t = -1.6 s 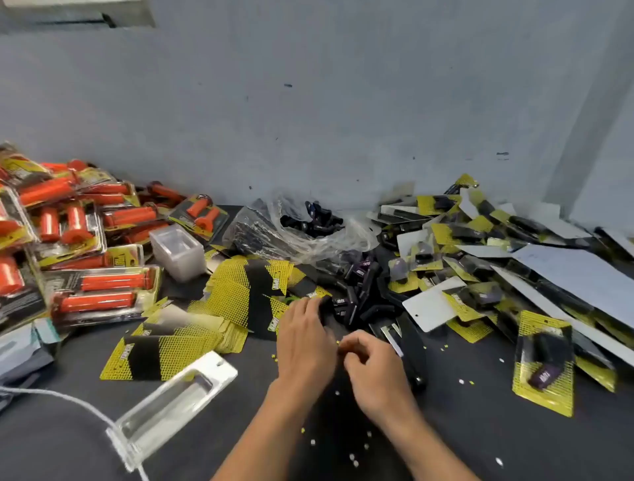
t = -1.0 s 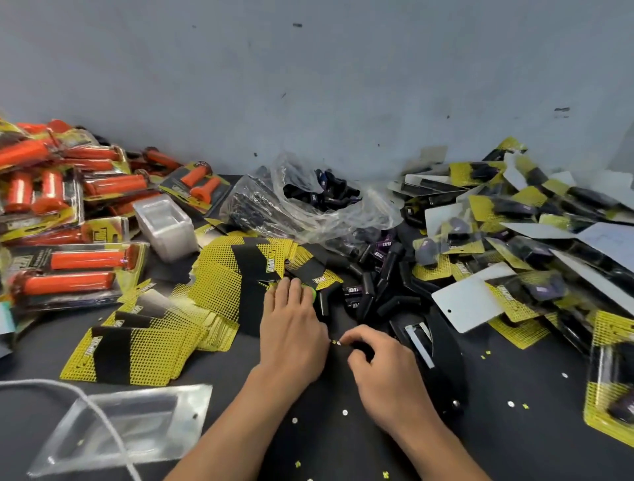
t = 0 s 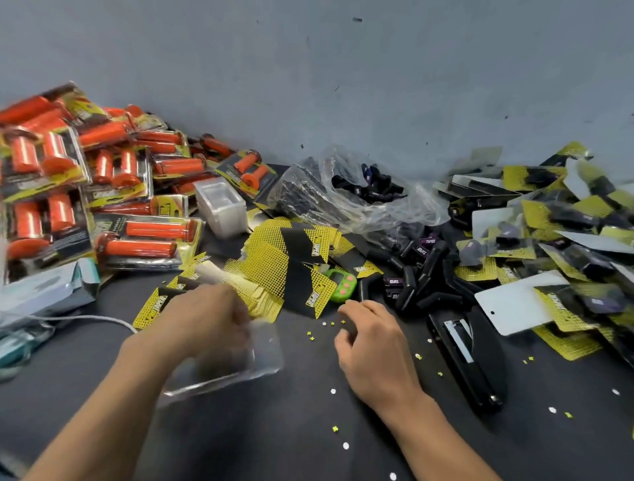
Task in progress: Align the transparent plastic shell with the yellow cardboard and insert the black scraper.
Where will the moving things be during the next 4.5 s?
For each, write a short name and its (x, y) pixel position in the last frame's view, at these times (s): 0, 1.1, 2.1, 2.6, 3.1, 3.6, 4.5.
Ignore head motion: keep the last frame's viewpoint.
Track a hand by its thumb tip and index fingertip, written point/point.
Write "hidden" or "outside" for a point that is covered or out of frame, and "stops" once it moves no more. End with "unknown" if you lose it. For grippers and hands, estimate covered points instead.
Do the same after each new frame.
clear plastic blister shell: (223, 362) (385, 318) (364, 328) (384, 329) (392, 337) (388, 325) (391, 346)
stack of clear plastic shells: (221, 206) (221, 206) (265, 237) (296, 259) (304, 272) (305, 266) (305, 266)
left hand: (239, 334)/(242, 341) (360, 285)/(376, 276) unknown
right hand: (340, 331)/(336, 313) (390, 304)/(398, 320) (377, 317)/(376, 329) (394, 315)/(392, 327) (394, 321)/(394, 330) (397, 311)/(397, 326) (386, 310)/(392, 311)

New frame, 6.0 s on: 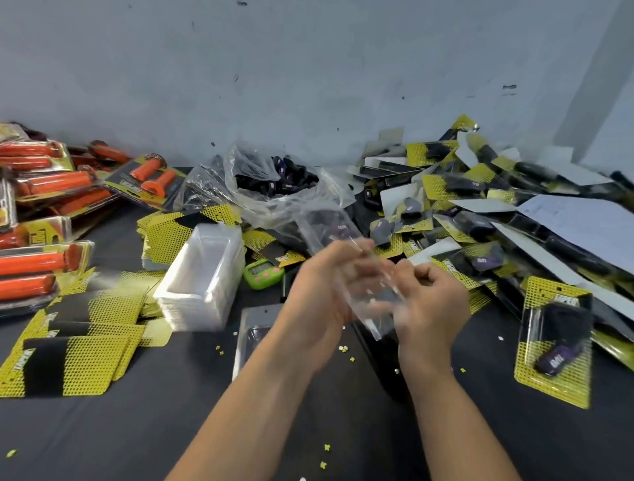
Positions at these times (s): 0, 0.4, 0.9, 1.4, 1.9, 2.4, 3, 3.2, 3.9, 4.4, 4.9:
clear plastic blister shell: (350, 270) (293, 307) (303, 297) (302, 296) (300, 292) (280, 295) (285, 284) (261, 282) (303, 326) (313, 315) (269, 290)
yellow and black backing card: hidden hidden hidden hidden hidden hidden (329, 242) (323, 315) (311, 359) stops
packaged scraper with white-backed card: (434, 253) (434, 253) (423, 270) (443, 251) (469, 252) (441, 259) stops
left hand: (361, 256)/(373, 249) (303, 299)/(317, 298) (300, 270)/(323, 276) (298, 265)/(322, 276) (277, 253)/(314, 271) (255, 263)/(279, 272) (267, 256)/(300, 256) (237, 262)/(271, 254) (317, 308)/(327, 323) (315, 308)/(326, 289) (259, 273)/(266, 272)
right hand: (404, 262)/(399, 293) (387, 290)/(395, 304) (413, 288)/(425, 259) (421, 265)/(415, 264) (381, 270)/(365, 262) (277, 264)/(287, 261) (353, 262)/(355, 268) (325, 349)/(326, 337) (314, 266)/(309, 257) (344, 271)/(340, 263) (334, 290)/(318, 281)

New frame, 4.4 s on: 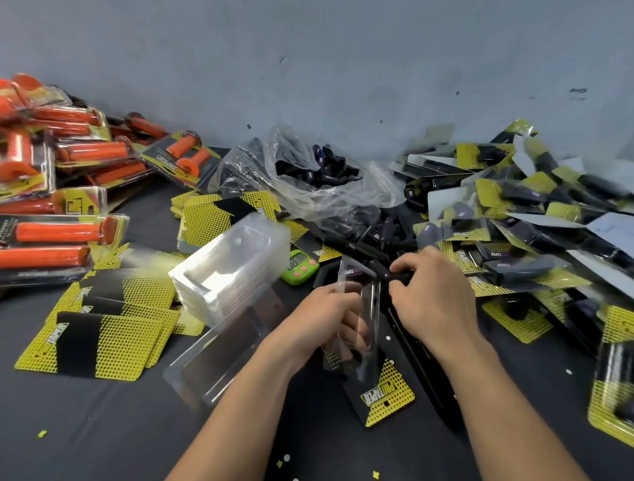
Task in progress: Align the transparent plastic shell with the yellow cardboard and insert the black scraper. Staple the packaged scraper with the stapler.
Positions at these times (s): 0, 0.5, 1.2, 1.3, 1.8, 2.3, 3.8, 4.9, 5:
clear plastic blister shell: (357, 319) (309, 286) (332, 304) (333, 305) (303, 304) (285, 299) (288, 296) stops
left hand: (361, 312)/(371, 293) (302, 268)/(307, 267) (342, 305)/(345, 315) (345, 310)/(351, 316) (301, 293)/(310, 293) (288, 292)/(296, 282) (298, 296)/(310, 274) (297, 294)/(307, 285) (297, 292)/(300, 275)
right hand: (393, 275)/(390, 265) (382, 295)/(365, 283) (374, 293)/(374, 292) (376, 289)/(372, 288) (302, 275)/(281, 250) (290, 284)/(298, 255) (318, 261)/(323, 251) (342, 327)/(340, 317) (324, 326)/(338, 315)

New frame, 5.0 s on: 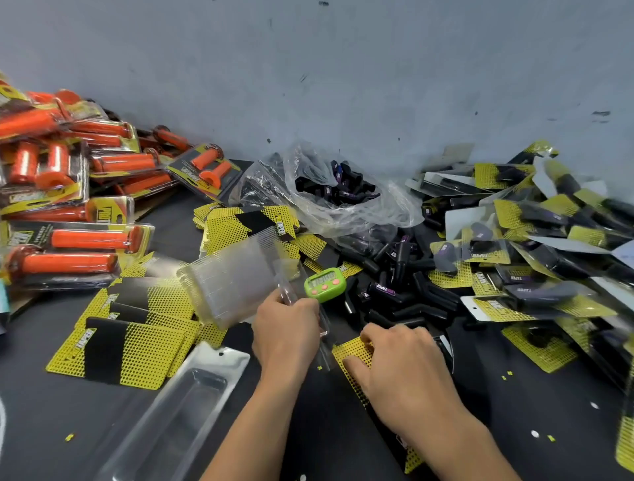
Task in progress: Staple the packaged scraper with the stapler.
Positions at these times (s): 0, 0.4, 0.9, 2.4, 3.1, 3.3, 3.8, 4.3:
clear plastic blister shell: (307, 309) (337, 304) (305, 313) (331, 319) (344, 302) (356, 301) (356, 294) (380, 314)
black angled scraper: hidden hidden hidden hidden (397, 305) (374, 314) (376, 310) (379, 321)
left hand: (316, 309)/(318, 292) (339, 331)/(345, 292) (307, 333)/(319, 310) (312, 298)/(309, 288) (329, 307)/(327, 289) (343, 307)/(343, 308) (345, 310)/(347, 311) (367, 334)/(370, 326)
right hand: (341, 344)/(355, 333) (366, 332)/(362, 316) (324, 291)/(328, 251) (401, 313)/(392, 305) (421, 292)/(406, 291) (397, 301)/(390, 294) (406, 292)/(401, 288) (393, 285)/(399, 298)

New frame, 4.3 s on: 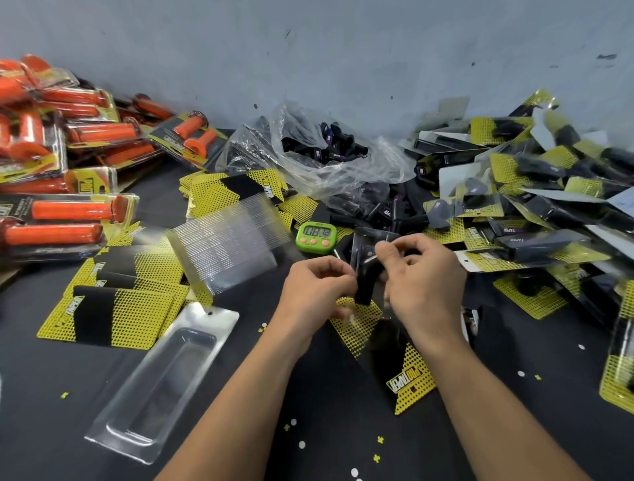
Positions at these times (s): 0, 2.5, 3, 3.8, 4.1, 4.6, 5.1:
clear plastic blister shell: (369, 268) (345, 249) (336, 235) (341, 240) (345, 244) (345, 249) (347, 250)
yellow and black backing card: (383, 354) (408, 277) (364, 312) (375, 314) (374, 323) (361, 290) (365, 286)
black angled scraper: (368, 275) (334, 240) (324, 229) (337, 244) (344, 246) (339, 231) (345, 225)
left hand: (356, 288)/(359, 280) (338, 262)/(324, 261) (331, 254)/(315, 257) (329, 271)/(324, 253) (342, 288)/(326, 242) (332, 251)/(328, 254) (328, 262)/(330, 244)
right hand: (381, 238)/(388, 251) (385, 268)/(377, 281) (375, 282)/(370, 288) (396, 288)/(388, 302) (380, 282)/(372, 293) (367, 292)/(358, 293) (374, 294)/(366, 292)

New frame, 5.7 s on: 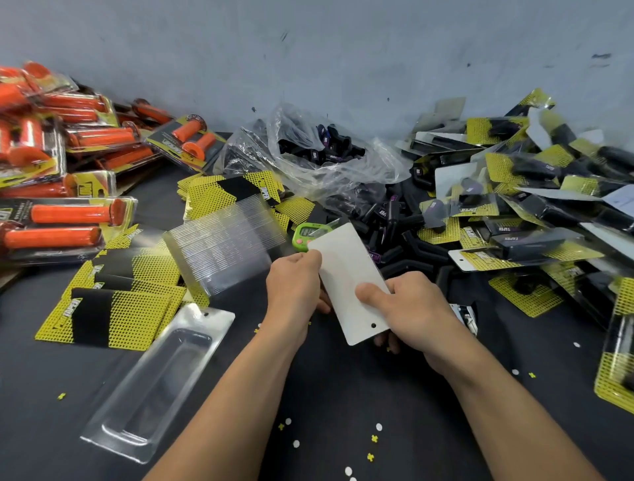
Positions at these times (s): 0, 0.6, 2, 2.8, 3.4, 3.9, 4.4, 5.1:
clear plastic blister shell: (342, 273) (340, 274) (346, 250) (337, 254) (326, 247) (332, 228) (340, 230) (346, 231)
yellow and black backing card: (351, 284) (342, 274) (346, 250) (337, 254) (326, 247) (332, 228) (340, 230) (346, 231)
black angled scraper: hidden hidden (341, 242) (340, 247) (325, 240) (327, 228) (334, 231) (341, 232)
black stapler: (467, 322) (467, 322) (467, 322) (442, 353) (407, 321) (404, 309) (401, 310) (392, 302)
left hand: (314, 265)/(324, 276) (299, 245)/(302, 244) (339, 247)/(346, 244) (339, 254)/(328, 251) (327, 245)/(329, 241) (329, 234)/(334, 224) (337, 240)/(344, 227) (342, 240)/(352, 228)
right hand: (360, 284)/(372, 321) (355, 307)/(355, 313) (364, 285)/(358, 295) (419, 314)/(431, 298) (368, 311)/(391, 274) (359, 327)/(378, 288) (360, 318)/(376, 272) (359, 301)/(374, 285)

